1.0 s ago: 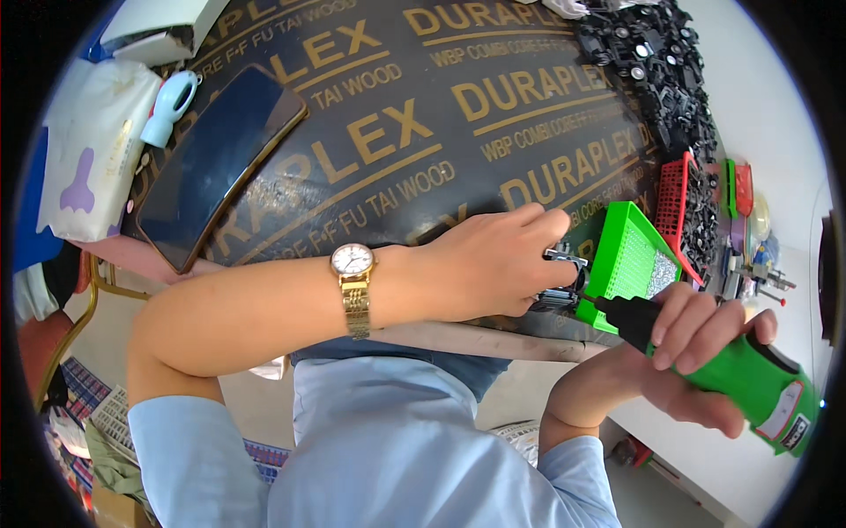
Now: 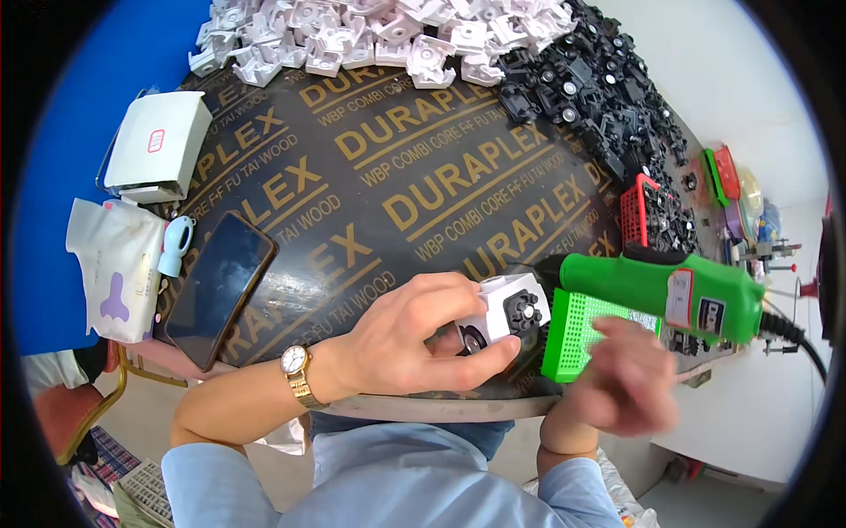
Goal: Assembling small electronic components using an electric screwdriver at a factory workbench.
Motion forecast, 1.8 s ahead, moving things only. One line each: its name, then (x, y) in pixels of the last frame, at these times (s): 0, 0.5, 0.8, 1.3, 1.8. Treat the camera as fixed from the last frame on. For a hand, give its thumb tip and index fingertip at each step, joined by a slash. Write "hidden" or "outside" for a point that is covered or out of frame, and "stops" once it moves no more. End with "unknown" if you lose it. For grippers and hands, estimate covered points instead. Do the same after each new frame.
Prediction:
white and black plastic assembly: (505, 313) (505, 322) (504, 318) (494, 308) (489, 305)
left hand: (456, 330)/(508, 354) (461, 333)/(483, 345) (460, 325)/(481, 328) (480, 345)/(492, 269) (472, 334)/(495, 273)
right hand: (566, 420)/(608, 377) (499, 364)/(522, 300) (500, 355)/(521, 297) (494, 345)/(517, 282) (498, 336)/(531, 260)

